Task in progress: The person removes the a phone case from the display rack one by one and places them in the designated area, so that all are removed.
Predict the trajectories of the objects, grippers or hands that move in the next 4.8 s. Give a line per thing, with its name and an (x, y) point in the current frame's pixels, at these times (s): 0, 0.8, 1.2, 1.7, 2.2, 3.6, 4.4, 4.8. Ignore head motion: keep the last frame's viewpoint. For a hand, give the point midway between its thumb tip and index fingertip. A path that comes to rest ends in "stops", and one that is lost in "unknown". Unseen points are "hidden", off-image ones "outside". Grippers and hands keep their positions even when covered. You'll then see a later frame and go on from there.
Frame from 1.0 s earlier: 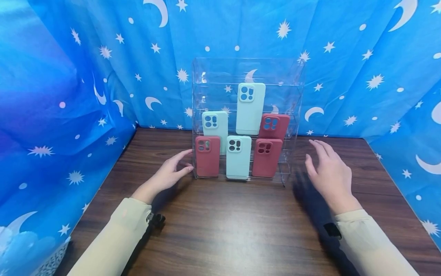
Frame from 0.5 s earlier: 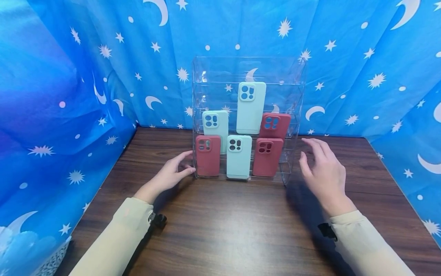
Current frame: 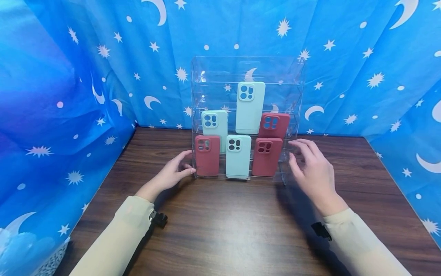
red phone case: (267, 157) (267, 157) (266, 158) (266, 158) (265, 159) (249, 165) (221, 187) (211, 198)
right hand: (294, 148) (284, 142) (282, 144) (283, 145) (283, 145) (267, 151) (237, 169) (226, 177)

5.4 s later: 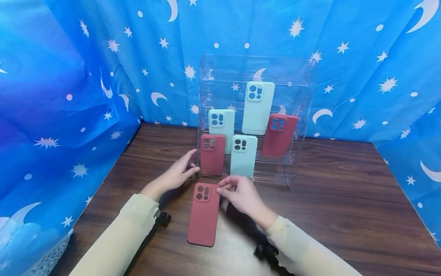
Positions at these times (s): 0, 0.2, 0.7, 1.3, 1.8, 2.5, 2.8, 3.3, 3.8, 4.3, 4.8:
red phone case: (204, 214) (203, 217) (202, 222) stops
right hand: (221, 188) (220, 191) (220, 196) (221, 195) (226, 187) (249, 158) (258, 150) (260, 144) (257, 142) stops

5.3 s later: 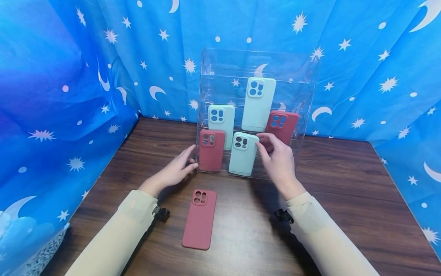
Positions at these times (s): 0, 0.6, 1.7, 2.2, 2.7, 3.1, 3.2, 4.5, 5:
mint green phone case: (243, 154) (243, 154) (242, 151) (238, 158) (233, 176) (229, 194) (229, 196) (227, 218) (226, 221)
right hand: (260, 138) (259, 140) (261, 137) (259, 141) (253, 154) (245, 170) (245, 173) (244, 193) (242, 194)

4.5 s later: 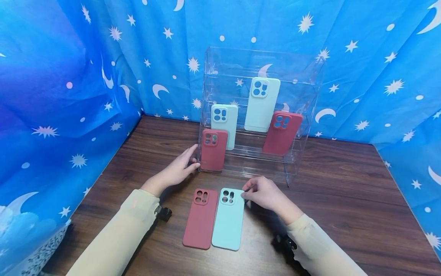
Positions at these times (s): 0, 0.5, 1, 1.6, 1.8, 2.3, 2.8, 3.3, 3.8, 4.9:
right hand: (245, 194) (243, 195) (243, 192) (242, 180) (239, 172) (237, 149) (236, 141) (231, 136) (229, 135) (228, 138)

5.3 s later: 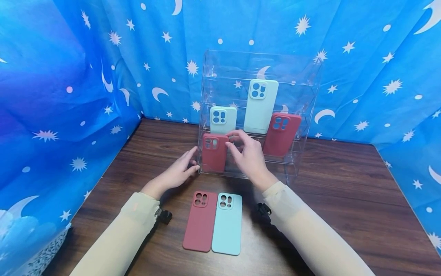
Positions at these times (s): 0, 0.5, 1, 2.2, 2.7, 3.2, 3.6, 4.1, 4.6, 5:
red phone case: (214, 153) (216, 150) (222, 149) (242, 163) (248, 173) (254, 193) (259, 205) (256, 221) (255, 224) (255, 226)
right hand: (229, 139) (232, 137) (239, 137) (260, 148) (266, 155) (270, 170) (273, 180) (269, 197) (268, 199) (268, 201)

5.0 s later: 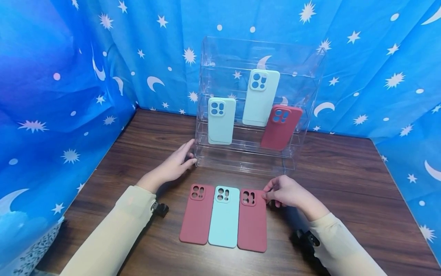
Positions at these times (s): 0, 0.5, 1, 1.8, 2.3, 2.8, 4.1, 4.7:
right hand: (266, 195) (266, 190) (271, 178) (304, 131) (310, 114) (306, 112) (302, 116) (302, 117)

